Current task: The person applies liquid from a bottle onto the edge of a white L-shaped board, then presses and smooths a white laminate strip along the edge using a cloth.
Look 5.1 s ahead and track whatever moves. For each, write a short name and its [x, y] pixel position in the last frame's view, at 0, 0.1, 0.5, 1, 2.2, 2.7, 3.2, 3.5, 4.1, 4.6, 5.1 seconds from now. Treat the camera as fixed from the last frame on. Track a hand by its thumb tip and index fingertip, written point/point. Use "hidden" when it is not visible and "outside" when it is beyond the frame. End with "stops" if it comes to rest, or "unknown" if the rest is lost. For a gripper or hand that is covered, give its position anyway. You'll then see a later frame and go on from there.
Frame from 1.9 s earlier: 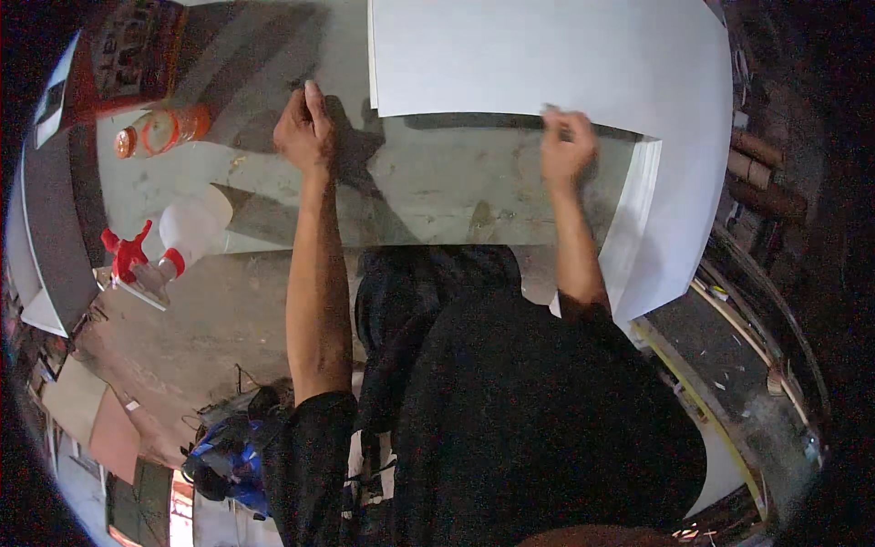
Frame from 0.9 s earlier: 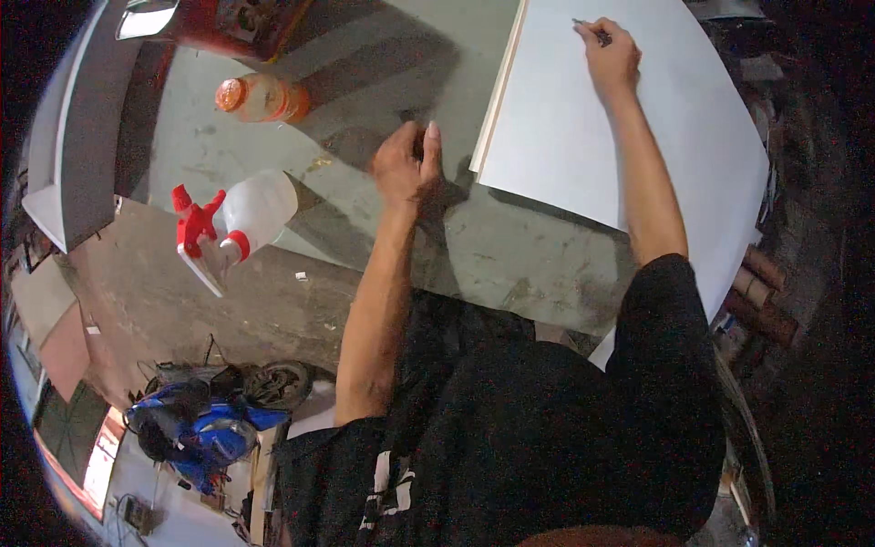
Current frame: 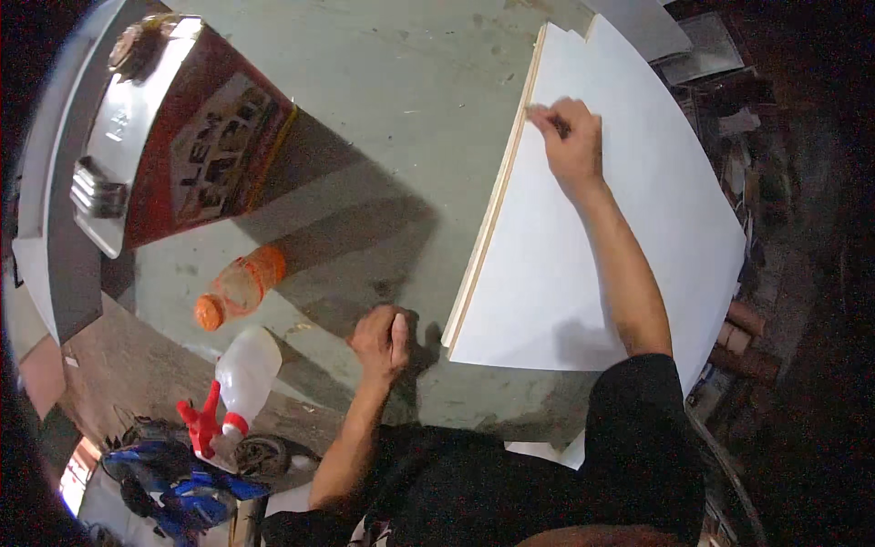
small grey cloth: [539, 109] [549, 103] [574, 69] [568, 50] [616, 62] [621, 66] [600, 54] [539, 83] [552, 55] [552, 159] [627, 133]
left hand: [403, 313]/[400, 321] [403, 313]/[402, 322] [404, 312]/[406, 320] [416, 289]/[419, 296] [419, 283]/[416, 295] [419, 278]/[412, 294] [421, 275]/[409, 291] [419, 274]/[406, 291] [416, 267]/[407, 282] [413, 267]/[400, 285] [423, 266]/[405, 287]
right hand: [540, 101]/[547, 103] [553, 96]/[559, 100] [564, 74]/[575, 79] [559, 51]/[571, 58] [615, 64]/[620, 68] [611, 66]/[616, 72] [592, 56]/[597, 61] [562, 81]/[560, 74] [572, 72]/[561, 61] [590, 169]/[578, 159] [640, 142]/[637, 139]

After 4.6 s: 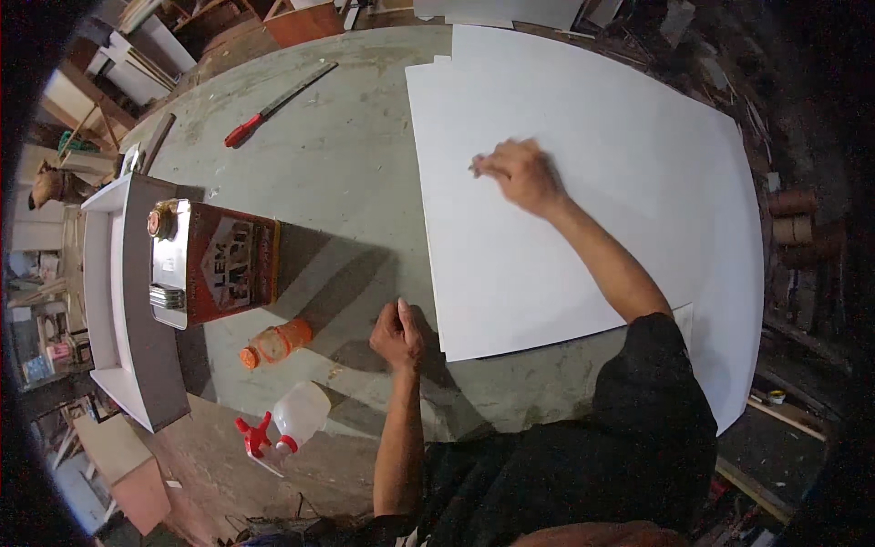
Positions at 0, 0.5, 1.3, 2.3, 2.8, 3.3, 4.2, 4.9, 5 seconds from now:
small grey cloth: [477, 165] [534, 103] hidden [695, 282] [608, 224] [680, 398] [655, 464] [677, 462] [668, 461]
left hand: [400, 300]/[402, 319] [408, 297]/[407, 319] [407, 291]/[407, 304] [405, 343]/[418, 344] [574, 342]/[563, 343] [600, 334]/[584, 330] [584, 315]/[567, 306] [638, 489]/[635, 478] [647, 488]/[640, 471]
right hand: [512, 154]/[497, 152] [548, 102]/[546, 101] [437, 176]/[427, 178] [689, 292]/[692, 287] [606, 251]/[601, 242] [677, 402]/[680, 400] [658, 463]/[658, 461] [674, 467]/[675, 467] [671, 465]/[670, 465]

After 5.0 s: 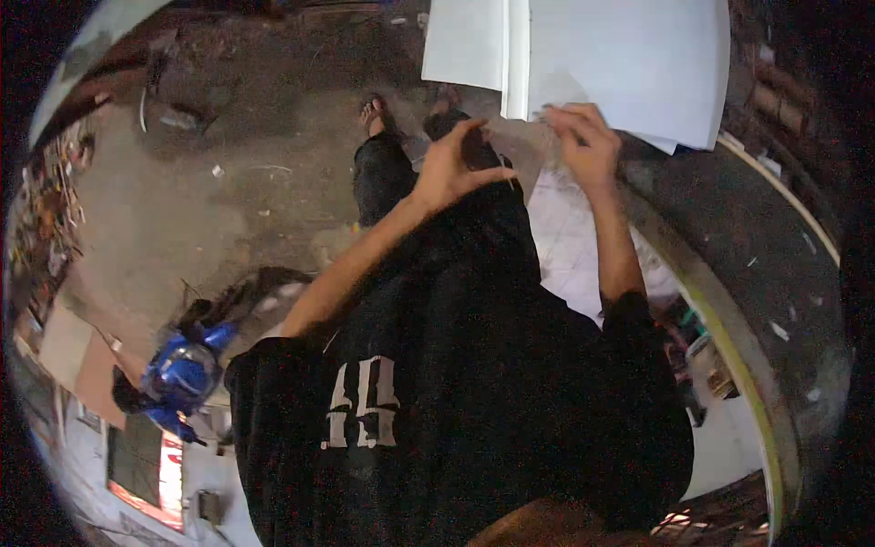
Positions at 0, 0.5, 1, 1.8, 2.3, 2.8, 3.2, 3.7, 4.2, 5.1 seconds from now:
small grey cloth: [547, 112] [516, 84] [521, 126] [539, 90] [508, 91] [513, 69] [514, 75] [512, 87] [513, 96] [524, 38]
left hand: [508, 169]/[486, 123] [547, 140]/[503, 101] [547, 123]/[502, 90] [556, 107]/[486, 86] [559, 100]/[489, 81] [562, 99]/[496, 79] [564, 100]/[498, 80] [563, 101]/[495, 80] [561, 97]/[492, 78] [557, 100]/[487, 79]
right hand: [557, 127]/[553, 120] [531, 80]/[519, 78] [530, 114]/[526, 111] [537, 89]/[529, 87] [523, 85]/[508, 94] [528, 67]/[511, 71] [529, 69]/[512, 74] [522, 76]/[512, 74] [522, 94]/[514, 87] [537, 37]/[496, 20]

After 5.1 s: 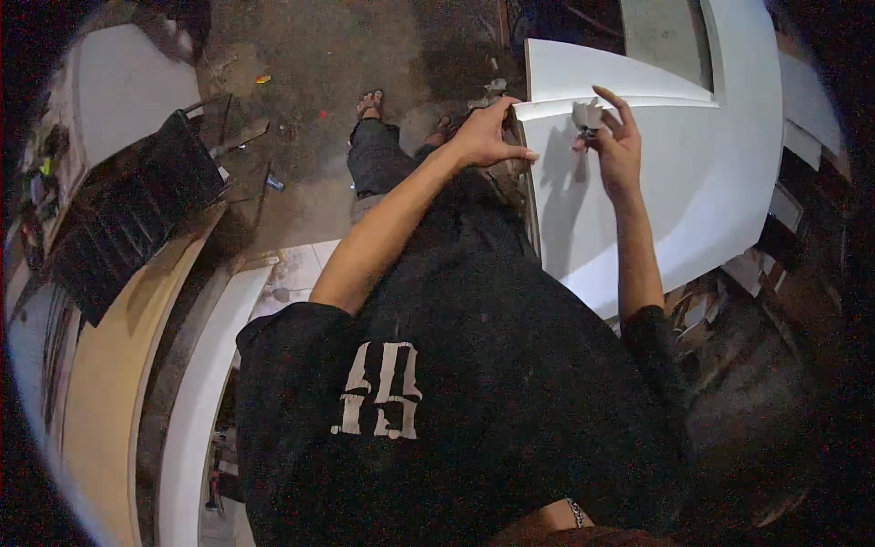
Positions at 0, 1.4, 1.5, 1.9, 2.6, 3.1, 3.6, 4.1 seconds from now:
small grey cloth: [587, 115] [557, 103] [561, 102] [562, 108] [548, 109] [529, 113] [535, 112] [538, 110]
right hand: [593, 123]/[593, 93] [562, 118]/[549, 107] [567, 118]/[553, 108] [559, 122]/[559, 111] [545, 118]/[552, 114] [540, 123]/[542, 113] stops

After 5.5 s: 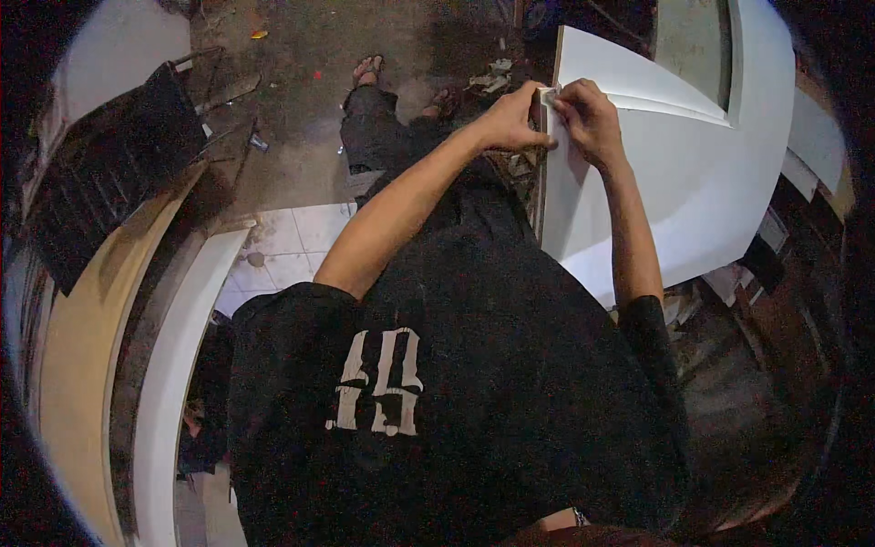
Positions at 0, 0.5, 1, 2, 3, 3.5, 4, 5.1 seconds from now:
small grey cloth: [554, 96] [565, 97] [558, 95] [553, 95] [567, 93] [539, 89] [585, 147] [579, 113]
left hand: [555, 146]/[543, 89] [556, 146]/[548, 91] [555, 147]/[545, 90] [558, 146]/[545, 88] [557, 147]/[544, 91] [550, 145]/[541, 91] [530, 87]/[522, 74] [552, 54]/[541, 52]
right hand: [557, 106]/[565, 100] [563, 105]/[565, 98] [565, 104]/[565, 95] [565, 105]/[566, 97] [564, 109]/[567, 97] [549, 97]/[548, 93] [591, 137]/[592, 139] [580, 112]/[577, 116]

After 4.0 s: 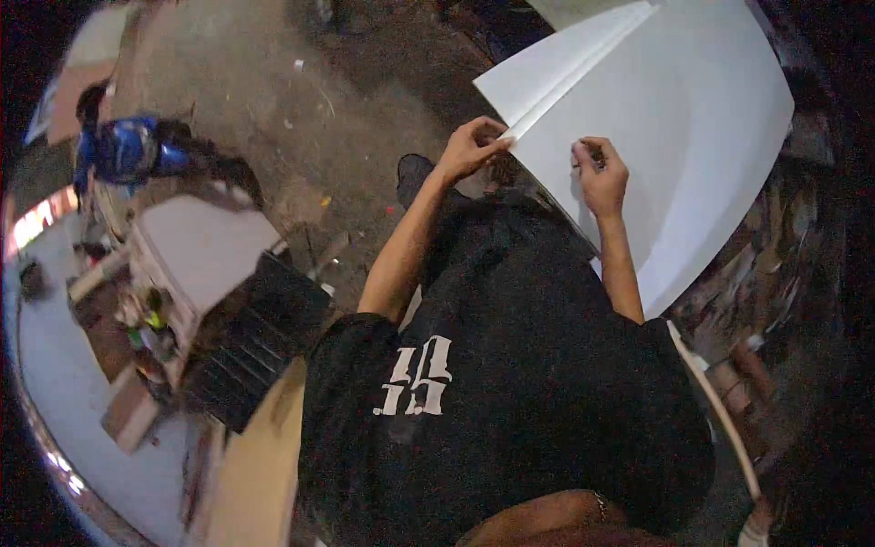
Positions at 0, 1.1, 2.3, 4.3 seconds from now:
small grey cloth: [577, 153] [553, 131] hidden hidden
left hand: [509, 141]/[501, 133] [497, 108]/[495, 110] outside outside
right hand: [574, 143]/[578, 143] [553, 130]/[554, 135] [531, 156]/[532, 158] [553, 131]/[556, 140]

